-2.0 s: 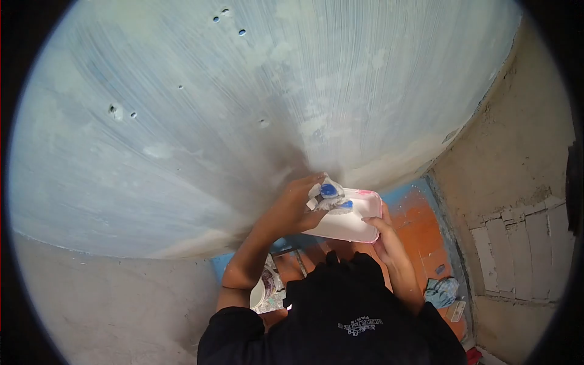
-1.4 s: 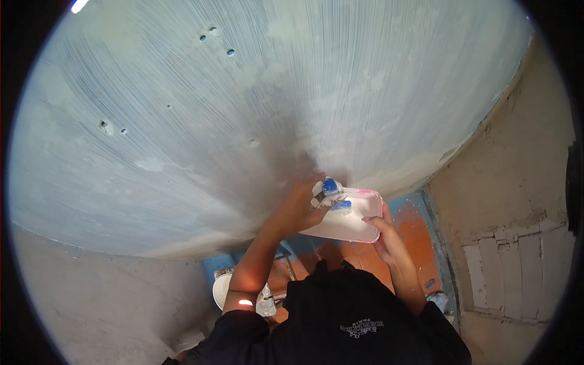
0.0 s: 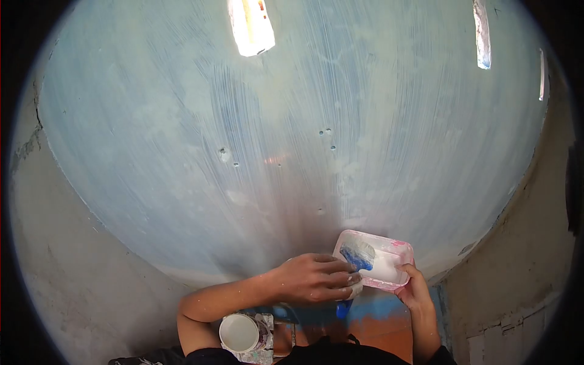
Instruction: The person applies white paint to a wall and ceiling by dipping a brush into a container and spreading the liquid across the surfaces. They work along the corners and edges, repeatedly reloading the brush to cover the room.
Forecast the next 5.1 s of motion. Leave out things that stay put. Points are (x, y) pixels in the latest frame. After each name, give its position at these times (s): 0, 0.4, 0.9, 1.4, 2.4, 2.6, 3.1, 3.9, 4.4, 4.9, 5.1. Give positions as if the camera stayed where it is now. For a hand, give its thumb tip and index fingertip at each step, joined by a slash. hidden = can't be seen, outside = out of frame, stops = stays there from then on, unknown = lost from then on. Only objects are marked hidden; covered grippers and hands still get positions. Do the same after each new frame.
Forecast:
blue-handled paintbrush: (353, 276) (334, 235) (270, 75) (292, 118) (234, 40) (286, 145) (324, 260) (295, 167) (307, 224) (285, 130) (322, 231)
pink plastic paint container: (374, 261) (377, 257) (378, 259) (383, 264) (387, 276) (389, 284) stops
left hand: (337, 293)/(350, 289) (317, 245)/(325, 236) (260, 70)/(260, 59) (289, 146)/(297, 145) (243, 51)/(240, 41) (290, 172)/(295, 169) (317, 264)/(319, 260) (295, 193)/(303, 194) (304, 230)/(304, 227) (293, 161)/(300, 156) (318, 252)/(325, 248)
right hand: (401, 268)/(398, 250) (405, 267)/(403, 249) (405, 268)/(403, 253) (405, 275)/(407, 262) (407, 288)/(414, 273) (408, 295)/(415, 281) stops

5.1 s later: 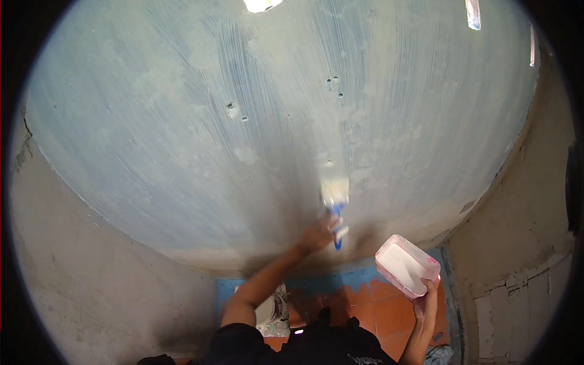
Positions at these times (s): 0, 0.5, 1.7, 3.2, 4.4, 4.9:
blue-handled paintbrush: (337, 211) (312, 187) (353, 236) outside outside outside
left hand: (333, 233)/(341, 229) (307, 191)/(311, 187) (349, 243)/(356, 236) outside outside outside

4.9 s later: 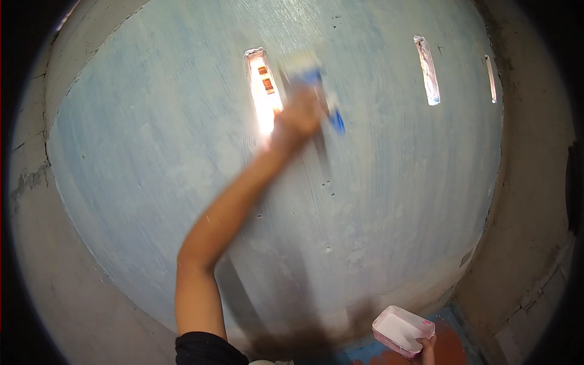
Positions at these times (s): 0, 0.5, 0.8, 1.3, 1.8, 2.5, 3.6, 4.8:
blue-handled paintbrush: (316, 89) (360, 244) (307, 66) (352, 271) (366, 298) (385, 302) (387, 310) (397, 244)
pink plastic paint container: (402, 330) (402, 330) (402, 332) (405, 333) (395, 334) (393, 329) (393, 331) (399, 298)
left hand: (318, 112)/(323, 106) (353, 251)/(359, 236) (314, 76)/(313, 65) (350, 290)/(360, 286) (365, 305)/(369, 298) (385, 303)/(387, 292) (381, 311)/(385, 302) (394, 250)/(402, 239)
right hand: (419, 340)/(427, 329) (420, 340)/(427, 326) (419, 342)/(427, 327) (422, 342)/(429, 328) (415, 343)/(420, 329) (408, 336)/(414, 321) (404, 336)/(408, 322) (416, 307)/(420, 294)

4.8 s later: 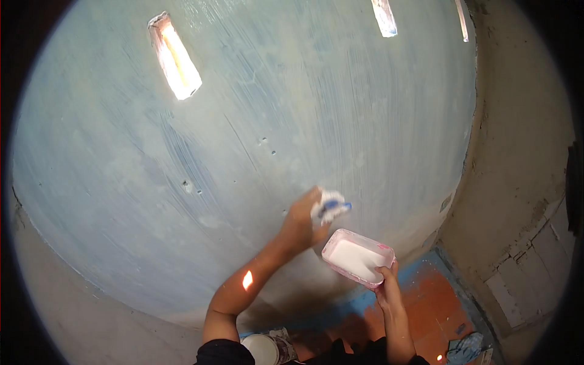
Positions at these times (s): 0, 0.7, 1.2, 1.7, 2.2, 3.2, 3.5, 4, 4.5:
blue-handled paintbrush: (333, 206) (318, 31) (361, 260) (281, 30) (351, 155) (351, 96) (350, 70) (355, 78) (367, 90)
pink plastic paint container: (359, 258) (401, 256) (415, 259) (403, 259) (417, 256) (418, 253) (419, 256) (421, 255) (419, 261)
left hand: (332, 213)/(337, 201) (315, 47)/(330, 34) (362, 273)/(366, 268) (268, 18)/(270, 12) (357, 181)/(364, 175) outside (354, 94)/(364, 86) (355, 84)/(352, 72) unknown
right hand: (378, 269)/(384, 253) (421, 261)/(422, 246) (434, 263)/(435, 251) (422, 265)/(424, 252) (437, 263)/(440, 250) (437, 261)/(439, 250) (437, 263)/(440, 250) (439, 257)/(441, 250) (432, 262)/(434, 253)

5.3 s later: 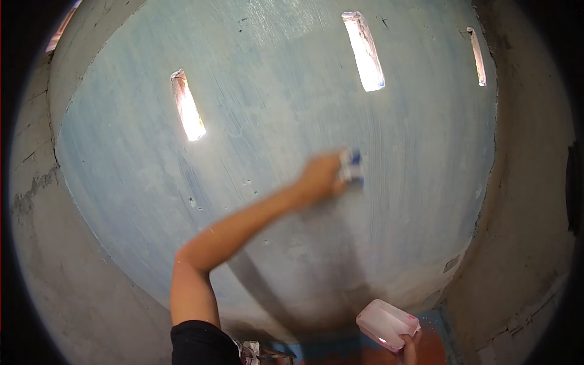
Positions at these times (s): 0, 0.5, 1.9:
blue-handled paintbrush: (352, 168) hidden (331, 219)

